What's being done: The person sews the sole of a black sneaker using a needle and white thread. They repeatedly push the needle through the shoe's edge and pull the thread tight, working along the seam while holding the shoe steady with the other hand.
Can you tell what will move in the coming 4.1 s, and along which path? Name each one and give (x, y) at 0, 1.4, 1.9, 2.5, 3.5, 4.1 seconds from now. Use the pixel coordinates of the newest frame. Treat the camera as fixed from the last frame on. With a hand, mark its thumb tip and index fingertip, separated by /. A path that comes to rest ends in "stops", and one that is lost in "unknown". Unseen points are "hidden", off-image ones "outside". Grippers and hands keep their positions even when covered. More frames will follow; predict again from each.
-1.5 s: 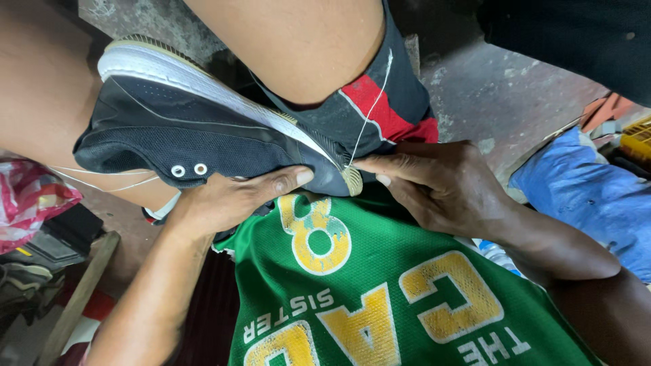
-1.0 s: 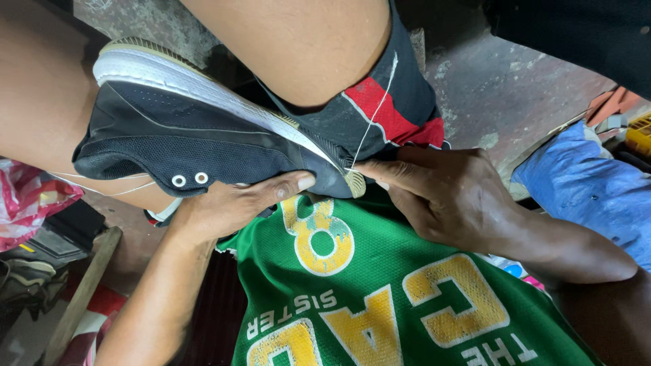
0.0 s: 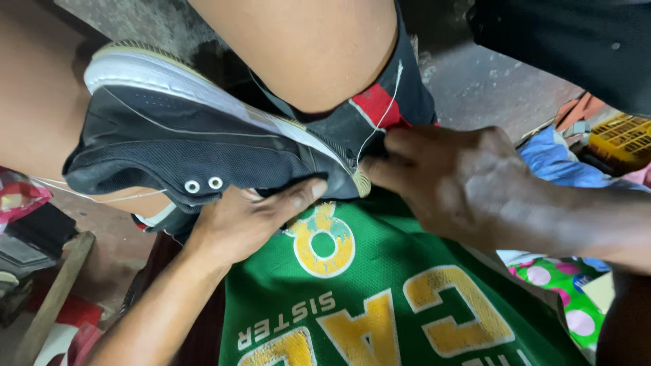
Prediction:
white thread: (381, 120) (381, 120) (130, 203) (66, 211) (102, 201) (106, 203)
left hand: (309, 196)/(306, 190) (301, 179)/(291, 175) (57, 250)/(68, 257) (199, 201)/(186, 194) (245, 166)/(256, 152) (260, 156)/(272, 145)
right hand: (405, 186)/(373, 169) (371, 185)/(361, 166) (381, 176)/(380, 171) (380, 173)/(377, 162) (391, 182)/(378, 172) (392, 195)/(376, 181)

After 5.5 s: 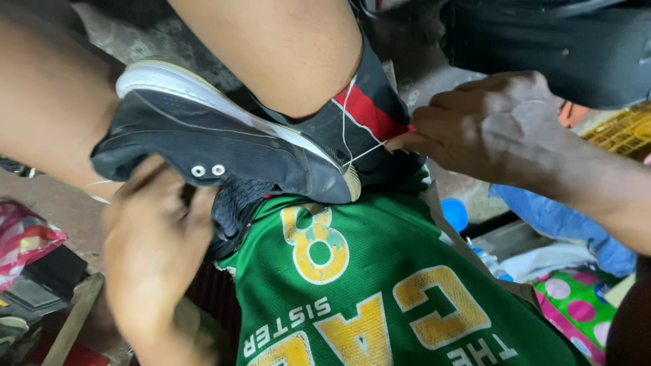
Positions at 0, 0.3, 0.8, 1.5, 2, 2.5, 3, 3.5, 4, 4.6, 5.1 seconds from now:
sewing awl with yellow handle: (387, 144) (386, 151) (375, 161) (391, 152) (402, 145) (389, 161) (401, 150) (399, 150) (405, 164) (401, 167) (364, 166)
white thread: (351, 158) (346, 146) (345, 141) (344, 151) (348, 164) (345, 164) (358, 171) (362, 171) (366, 168) (364, 178) (336, 193)
left hand: (211, 192)/(203, 182) (331, 211)/(310, 183) (351, 174)/(345, 168) (345, 167)/(344, 161) (312, 199)/(334, 165) (316, 182)/(332, 152) (358, 189)/(356, 162) (346, 183)/(350, 171) (338, 183)/(333, 114) (359, 193)/(341, 114) (366, 203)/(330, 115)
right hand: (394, 151)/(439, 136) (384, 162)/(425, 145) (376, 171)/(409, 152) (368, 183)/(401, 162) (380, 168)/(408, 152) (362, 171)/(365, 165) (380, 175)/(387, 179) (380, 176)/(370, 172) (384, 173)/(386, 163) (378, 178)/(379, 170) (344, 185)/(341, 172)

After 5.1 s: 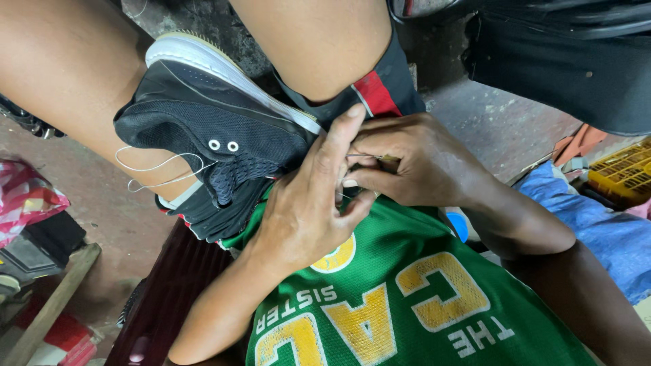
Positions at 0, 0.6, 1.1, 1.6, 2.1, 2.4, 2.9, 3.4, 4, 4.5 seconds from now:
sewing awl with yellow handle: (374, 158) hidden hidden (379, 164) (380, 153) (384, 159) (378, 160) (378, 164) (380, 172) (409, 152)
white thread: (344, 181) (361, 142) (382, 157) (163, 161) (198, 167) (178, 162) (148, 180) (126, 169) (139, 168) (370, 165)
left hand: (372, 194)/(349, 100) (380, 189)/(343, 94) (221, 177)/(219, 156) (253, 157)/(237, 170) (142, 163)/(165, 173) (182, 191)/(148, 208) (36, 208)/(42, 202) (248, 162)/(241, 153) (250, 157)/(249, 153) (255, 167)/(253, 149)
right hand: (352, 175)/(351, 162) (461, 117)/(452, 99) (410, 168)/(394, 137) (340, 186)/(356, 141) (345, 180)/(356, 136) (342, 183)/(355, 139) (343, 185)/(354, 139) (349, 194)/(355, 129) (368, 188)/(367, 146) (391, 155)/(398, 167)

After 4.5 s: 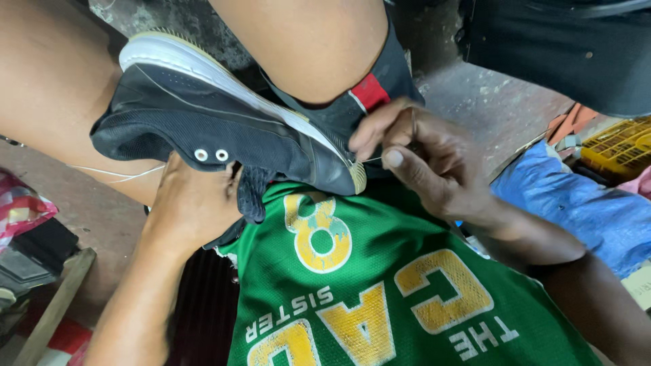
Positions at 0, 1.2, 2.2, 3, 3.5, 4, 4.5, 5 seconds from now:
black sneaker with white sole: (226, 122) (224, 123) outside (62, 27) (101, 84) (133, 119) (157, 119) (215, 135)
sewing awl with yellow handle: (407, 148) (449, 95) (345, 135) (278, 102) (361, 163) (342, 172) (341, 168) (365, 162)
white thread: (366, 161) (381, 135) hidden (234, 101) (51, 215) (59, 220) (72, 207) (89, 185)
left hand: (247, 167)/(244, 148) (273, 183)/(285, 169) (147, 126)/(115, 75) (182, 102)/(148, 57) (244, 148)/(225, 116) (272, 170)/(253, 142) (286, 165)/(266, 149) (323, 175)/(311, 163)
right hand: (389, 152)/(396, 163) (463, 58)/(419, 86) (339, 139)/(324, 129) (243, 108)/(248, 96) (349, 151)/(316, 138) (364, 174)/(325, 158) (367, 173)/(331, 155) (398, 171)/(366, 154)

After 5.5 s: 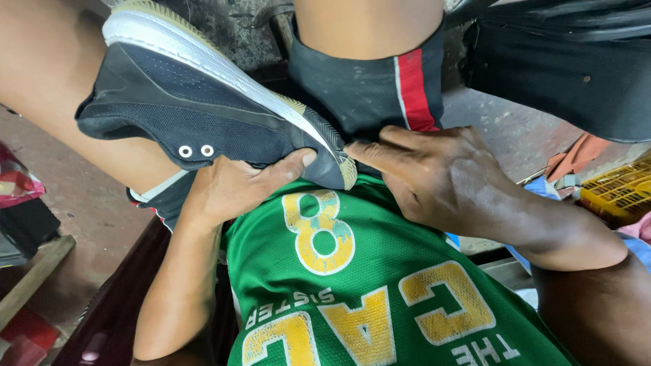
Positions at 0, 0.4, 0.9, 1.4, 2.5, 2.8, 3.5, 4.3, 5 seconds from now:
black sneaker with white sole: (209, 104) (220, 109) (224, 119) (222, 104) (304, 99) (328, 91) (285, 108) (271, 132) (269, 133)
white thread: hidden hidden hidden hidden (173, 146) (228, 91) (261, 137) hidden hidden
left hand: (308, 158)/(300, 149) (316, 165)/(307, 160) (319, 176)/(313, 178) (269, 170)/(245, 177) (75, 165)/(87, 170) outside/(15, 75) (214, 124)/(226, 120) (297, 172)/(304, 153) (301, 177)/(312, 159)
right hand: (387, 169)/(357, 146) (388, 175)/(361, 141) (382, 175)/(370, 163) (376, 164)/(377, 157) (425, 142)/(422, 131) (439, 145)/(438, 134) (426, 154)/(420, 144) (431, 176)/(421, 162) (423, 175)/(418, 175)

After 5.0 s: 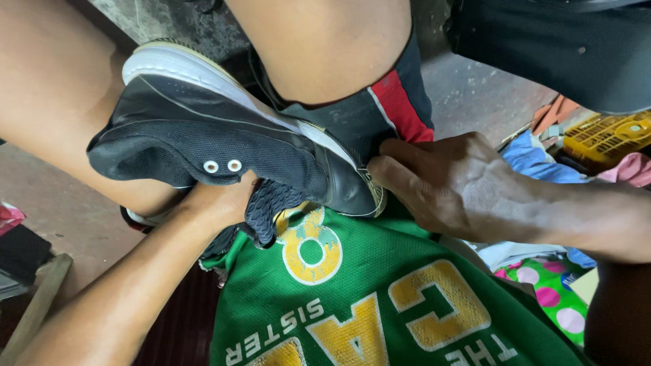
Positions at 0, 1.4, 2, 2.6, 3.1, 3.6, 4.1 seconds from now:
sewing awl with yellow handle: hidden (392, 157) (410, 163) (396, 171) (400, 167) (404, 171) (378, 163)
white thread: hidden (368, 167) (382, 155) (366, 174) (347, 175) (368, 178) (342, 182)
left hand: (276, 181)/(284, 159) (264, 189)/(264, 156) (383, 211)/(374, 181) (339, 178)/(349, 137) (312, 175)/(340, 122) (377, 210)/(385, 113) (376, 216)/(366, 115)
right hand: (400, 177)/(395, 177) (412, 163)/(466, 140) (414, 171)/(451, 148) (372, 198)/(385, 169) (388, 201)/(385, 168) (388, 190)/(391, 177) (357, 195)/(355, 179)

